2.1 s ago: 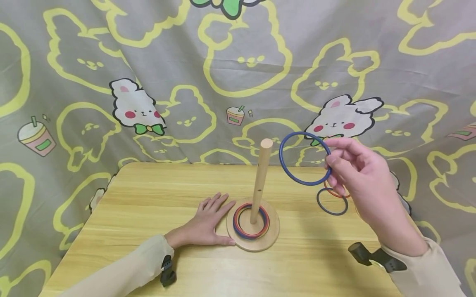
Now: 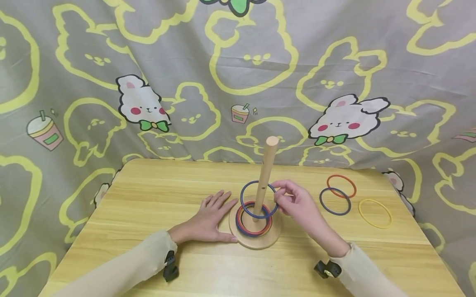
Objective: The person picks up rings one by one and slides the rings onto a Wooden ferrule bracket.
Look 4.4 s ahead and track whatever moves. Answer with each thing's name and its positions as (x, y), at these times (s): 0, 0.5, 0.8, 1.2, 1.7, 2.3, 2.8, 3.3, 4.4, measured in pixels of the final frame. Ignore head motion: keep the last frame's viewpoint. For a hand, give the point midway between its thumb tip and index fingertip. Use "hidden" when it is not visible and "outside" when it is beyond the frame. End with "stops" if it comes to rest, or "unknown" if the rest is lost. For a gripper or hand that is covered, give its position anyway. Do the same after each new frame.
blue plastic ring: (259, 200) (256, 212) (254, 215) stops
right hand: (274, 194) (269, 204) (268, 206) (266, 208) (270, 207) (293, 201) (325, 198) (341, 198) (351, 201)

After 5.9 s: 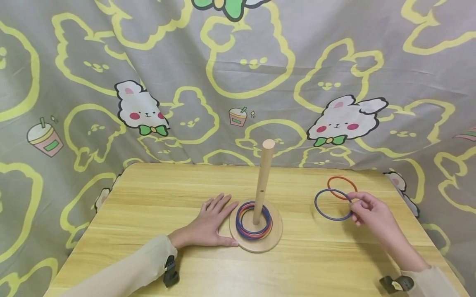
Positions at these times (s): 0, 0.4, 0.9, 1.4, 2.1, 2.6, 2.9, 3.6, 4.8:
blue plastic ring: (333, 205) (327, 206) (328, 198) (321, 186) (306, 156) (286, 155) (275, 162) (265, 185) (257, 214)
right hand: (350, 202) (344, 202) (345, 194) (338, 180) (326, 150) (307, 147) (295, 154) (283, 179) (272, 207)

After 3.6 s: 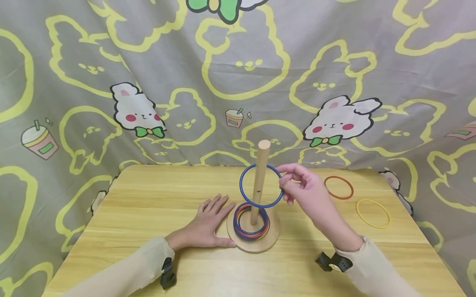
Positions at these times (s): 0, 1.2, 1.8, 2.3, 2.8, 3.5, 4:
blue plastic ring: (262, 186) (254, 215) (251, 218) stops
right hand: (279, 179) (269, 207) (266, 212) (269, 210) (285, 208) (326, 200) (362, 204)

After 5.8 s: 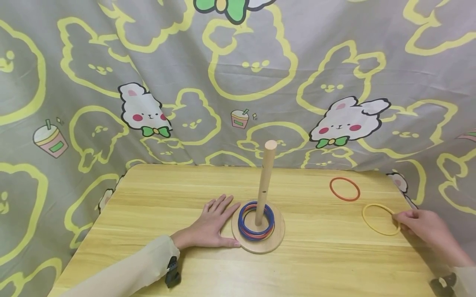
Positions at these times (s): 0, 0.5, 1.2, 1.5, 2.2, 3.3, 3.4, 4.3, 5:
yellow plastic ring: (377, 218) (375, 220) (373, 219) (372, 215) (367, 203) (350, 176) (347, 174) (319, 155) (280, 161)

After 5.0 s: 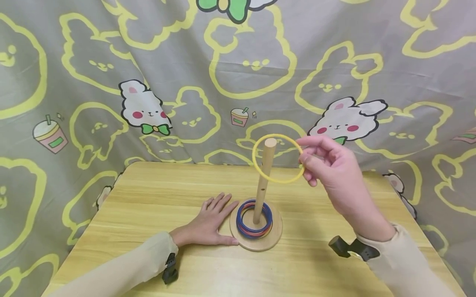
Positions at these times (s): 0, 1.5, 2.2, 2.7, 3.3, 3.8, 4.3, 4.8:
yellow plastic ring: (279, 158) (258, 213) stops
right hand: (298, 151) (272, 204) (271, 208) (282, 206) (317, 197) (345, 189) (363, 187) (359, 190)

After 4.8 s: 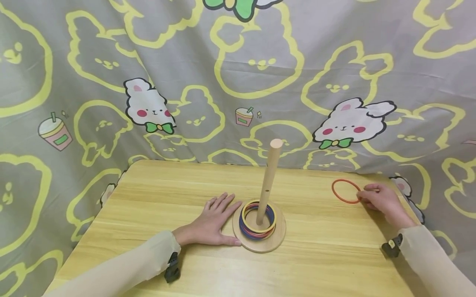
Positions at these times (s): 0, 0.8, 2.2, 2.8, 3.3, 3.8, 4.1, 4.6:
red plastic ring: (347, 191) (345, 193) (332, 179) (329, 160) (315, 148) (280, 157) (269, 169) (265, 192)
right hand: (365, 193) (356, 197) (348, 177) (346, 158) (333, 145) (301, 152) (290, 164) (282, 187)

